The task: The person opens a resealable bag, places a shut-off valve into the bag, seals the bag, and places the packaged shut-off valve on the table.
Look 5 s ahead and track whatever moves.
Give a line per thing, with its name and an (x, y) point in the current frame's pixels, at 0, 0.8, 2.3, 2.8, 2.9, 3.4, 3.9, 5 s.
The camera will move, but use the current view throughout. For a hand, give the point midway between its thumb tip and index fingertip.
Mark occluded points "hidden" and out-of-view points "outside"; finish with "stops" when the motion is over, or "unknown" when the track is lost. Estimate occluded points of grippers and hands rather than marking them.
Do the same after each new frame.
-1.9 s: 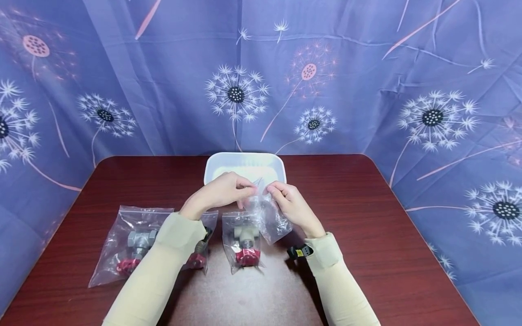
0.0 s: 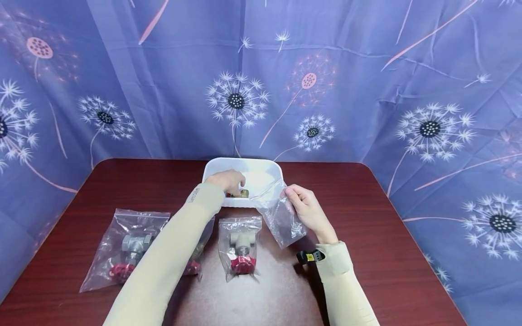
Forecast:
brass shut-off valve with red handwheel: (239, 193) hidden (256, 169) (263, 176) (263, 177) (268, 174) (267, 178) (270, 184)
left hand: (244, 191) (250, 194) (263, 159) (271, 169) (272, 170) (277, 169) (277, 174) (279, 182)
right hand: (287, 194) (288, 194) (291, 191) (289, 192) (288, 192) (288, 189) (286, 189) (278, 184)

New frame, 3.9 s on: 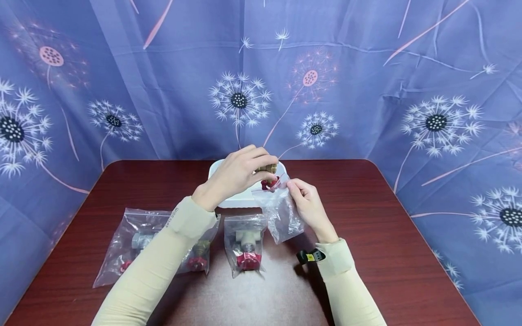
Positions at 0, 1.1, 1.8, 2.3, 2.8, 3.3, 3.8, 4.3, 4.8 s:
small clear resealable bag: (282, 211) (275, 214) (276, 214) (267, 218) (278, 224) (281, 222) (280, 227) (281, 229) (269, 227)
brass shut-off valve with red handwheel: (268, 175) (271, 181) (273, 179) (271, 179) (268, 181) (266, 179) (264, 181) (263, 185) (261, 192)
left hand: (279, 171) (281, 179) (281, 176) (280, 175) (278, 178) (275, 175) (274, 175) (273, 177) (273, 183)
right hand: (288, 186) (280, 182) (288, 177) (289, 188) (289, 191) (283, 188) (281, 190) (281, 195) (276, 193)

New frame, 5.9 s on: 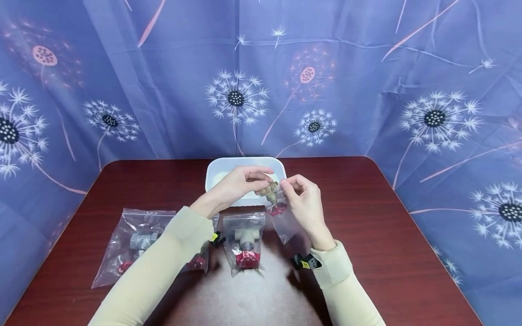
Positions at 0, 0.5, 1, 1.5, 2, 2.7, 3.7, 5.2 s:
brass shut-off valve with red handwheel: (273, 197) (279, 196) (279, 194) (280, 194) (281, 204) (288, 216) (282, 224) (278, 225)
left hand: (274, 179) (278, 183) (276, 192) (276, 192) (274, 200) (271, 200) (276, 202) (279, 211)
right hand: (284, 184) (292, 178) (294, 177) (296, 175) (300, 190) (302, 194) (294, 203) (295, 207)

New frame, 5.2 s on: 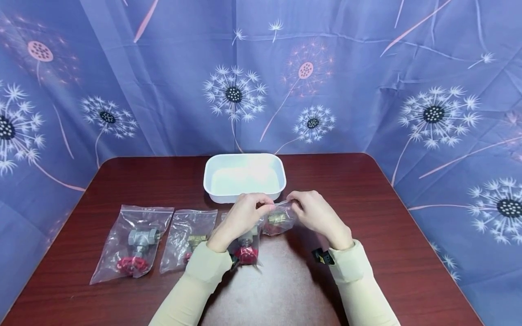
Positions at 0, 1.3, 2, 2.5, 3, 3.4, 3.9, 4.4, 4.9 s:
brass shut-off valve with red handwheel: (276, 222) (275, 223) (276, 226) (281, 233) (279, 233) (281, 225) (277, 225) stops
right hand: (293, 203) (288, 205) (287, 212) (287, 212) (288, 213) (285, 210) (276, 206) stops

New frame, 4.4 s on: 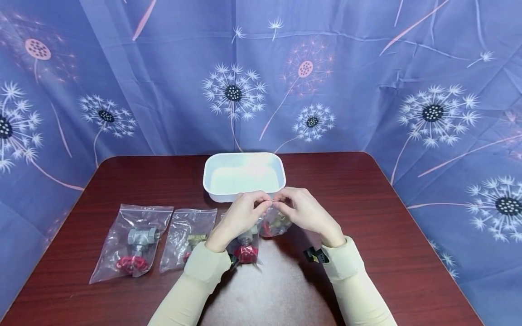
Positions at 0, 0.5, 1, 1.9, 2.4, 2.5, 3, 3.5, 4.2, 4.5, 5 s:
right hand: (276, 205) (277, 206) (279, 207) (280, 209) (282, 210) (282, 210) (285, 213) (285, 213) (285, 213) (288, 214) (290, 215)

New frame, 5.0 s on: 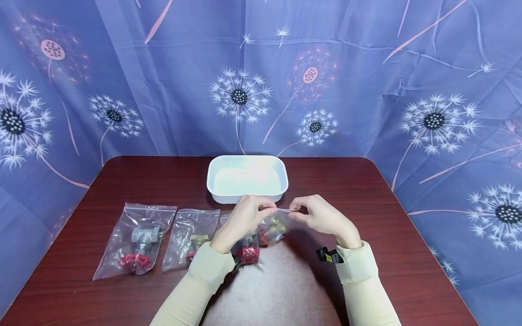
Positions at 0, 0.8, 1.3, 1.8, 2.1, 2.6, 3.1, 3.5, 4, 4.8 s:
small clear resealable bag: (273, 226) (274, 227) (274, 229) (274, 229) (276, 228) (277, 227) (285, 223) (286, 225) (296, 231) hidden
brass shut-off valve with red handwheel: (272, 231) (272, 232) (272, 233) (273, 234) (273, 235) (274, 231) (286, 229) (284, 235) (296, 241) hidden
right hand: (293, 217) (290, 217) (286, 216) (289, 216) (298, 218) (301, 218) (302, 211) (305, 207) (308, 210) unknown

